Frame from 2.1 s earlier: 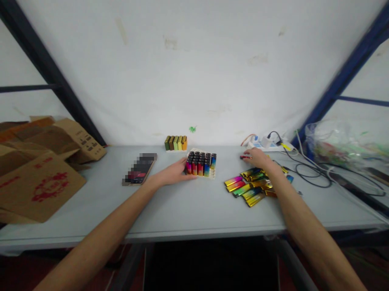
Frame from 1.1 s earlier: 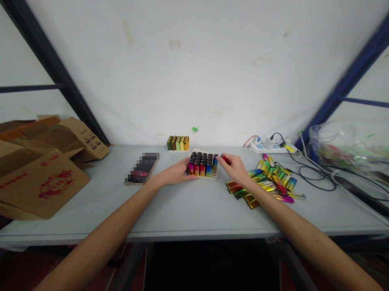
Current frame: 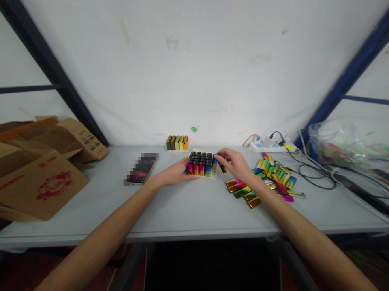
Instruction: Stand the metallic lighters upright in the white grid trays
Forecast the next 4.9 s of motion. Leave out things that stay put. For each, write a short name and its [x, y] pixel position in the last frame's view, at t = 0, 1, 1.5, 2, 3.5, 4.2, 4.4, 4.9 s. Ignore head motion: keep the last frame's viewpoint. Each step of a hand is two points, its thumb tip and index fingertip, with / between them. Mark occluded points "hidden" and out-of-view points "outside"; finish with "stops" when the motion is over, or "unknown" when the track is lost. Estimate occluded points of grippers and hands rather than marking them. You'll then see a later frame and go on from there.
magenta metallic lighter: [265, 157] [265, 157] [264, 155] [249, 156] [224, 160] stops
yellow-gold metallic lighter: hidden hidden hidden hidden [234, 165] [227, 153] [223, 158] [223, 155]
right hand: [214, 156]/[215, 158] [212, 164]/[216, 165] [253, 151]/[259, 151] [246, 161]/[248, 158] [227, 170]/[229, 169] [224, 152]/[223, 151] [220, 154]/[223, 158] [223, 148]/[223, 160]

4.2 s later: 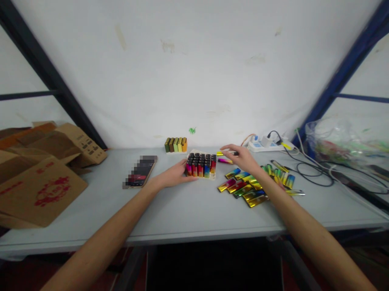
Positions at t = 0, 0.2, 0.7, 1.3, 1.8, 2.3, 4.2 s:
yellow-gold metallic lighter: [226, 154] [222, 159] [221, 156] [221, 158] [221, 162] [213, 168] [213, 170]
blue metallic lighter: [232, 173] [232, 173] [232, 173] hidden hidden hidden [226, 160]
right hand: [223, 152]/[222, 151] [219, 155]/[222, 158] [221, 148]/[222, 161] [219, 148]/[220, 164] [218, 152]/[216, 158] [213, 164]/[215, 162] [220, 155]/[224, 157]

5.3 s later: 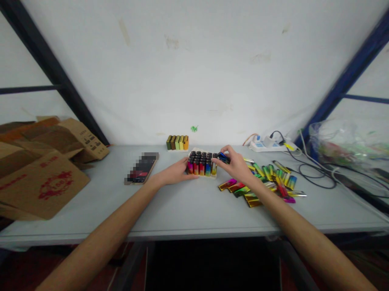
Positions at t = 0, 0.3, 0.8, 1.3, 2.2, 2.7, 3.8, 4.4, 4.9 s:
white grid tray full of lighters: [202, 166] [203, 165] [202, 165] [203, 165] [175, 162] [196, 156] [208, 147] stops
white grid tray, mostly empty: hidden hidden hidden hidden [204, 156] [216, 174] [210, 171] [201, 169] [204, 170]
blue metallic lighter: [223, 158] [221, 156] [214, 168] [215, 168] [186, 163] hidden hidden hidden hidden
left hand: [199, 177]/[199, 161] [199, 177]/[199, 161] [198, 177]/[198, 162] [198, 177]/[197, 160] [173, 172]/[169, 148] [196, 166]/[190, 149] [212, 156]/[210, 144] [197, 178]/[197, 164] [200, 181]/[199, 165]
right hand: [213, 159]/[220, 156] [215, 158]/[218, 158] [213, 166]/[213, 160] [215, 168]/[213, 163] [210, 168]/[210, 164] [218, 175]/[228, 178] [218, 180]/[220, 176] [236, 186]/[232, 178] [225, 185]/[227, 182]

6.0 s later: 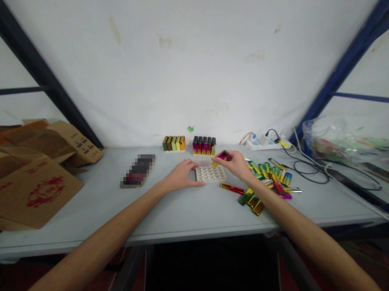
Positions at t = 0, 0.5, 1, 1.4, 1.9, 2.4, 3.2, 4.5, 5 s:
white grid tray, mostly empty: [210, 174] [211, 174] [212, 173] [211, 173] [213, 175] [213, 174] [205, 167] [205, 168] [208, 170]
pink and gold metallic lighter: [219, 158] [222, 154] [223, 157] [216, 157] [206, 165] [197, 159] stops
red and gold metallic lighter: [232, 188] [232, 188] [232, 188] [232, 188] [232, 188] [232, 188] [220, 164] [221, 163] [216, 160]
left hand: [204, 185]/[201, 170] [206, 185]/[202, 169] [207, 185]/[203, 169] [204, 185]/[200, 169] [208, 187]/[203, 171] [207, 185]/[203, 170] [200, 177]/[193, 169] [201, 177]/[195, 168] [203, 180]/[196, 170]
right hand: [213, 158]/[219, 162] [215, 152]/[219, 163] [216, 156]/[223, 165] [212, 158]/[213, 160] [205, 163]/[206, 164] [209, 165]/[210, 162] [213, 165]/[212, 165] [213, 162]/[221, 169] [209, 160]/[210, 162]

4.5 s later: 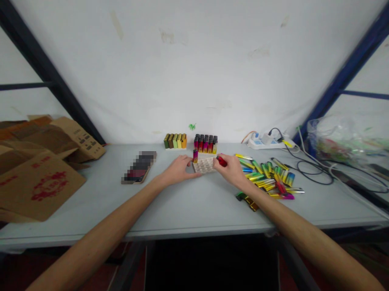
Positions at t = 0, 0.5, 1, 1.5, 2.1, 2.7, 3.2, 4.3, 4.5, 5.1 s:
red and gold metallic lighter: [221, 161] [217, 158] [207, 161] [203, 164] [196, 159] stops
green and gold metallic lighter: [241, 196] [241, 196] [241, 196] [241, 196] [241, 196] [225, 165] [219, 155] [218, 157] [213, 163] [204, 166]
left hand: [202, 175]/[195, 166] [204, 178]/[197, 168] [207, 181]/[200, 171] [207, 180]/[201, 170] [201, 176]/[194, 168] [200, 175]/[192, 167] [201, 176]/[193, 168] [206, 178]/[197, 170] stops
right hand: [213, 160]/[222, 168] [210, 158]/[211, 160] [209, 158]/[209, 161] [202, 164]/[206, 163] [229, 176]/[230, 174] [221, 163]/[220, 162] [215, 153]/[215, 158] [210, 156]/[214, 161] [208, 157]/[215, 164] [202, 166]/[206, 163]

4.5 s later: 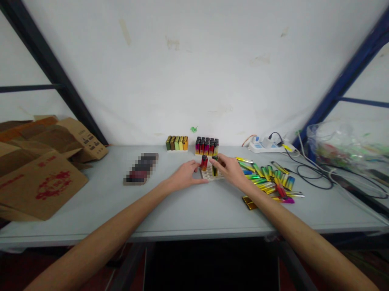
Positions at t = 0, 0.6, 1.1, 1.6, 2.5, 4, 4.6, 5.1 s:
magenta metallic lighter: [227, 159] [227, 159] [226, 160] [225, 155] [226, 158] [207, 168] [204, 169] [204, 169]
green and gold metallic lighter: [215, 166] [206, 169] [203, 167] [203, 167] [203, 167] [203, 167] hidden hidden
right hand: [210, 160]/[216, 167] [203, 169]/[207, 165] [226, 157]/[226, 157] [226, 158]/[226, 156] [216, 154]/[224, 166] [207, 168]/[205, 167] [230, 156]/[228, 156] [241, 158]/[242, 156]

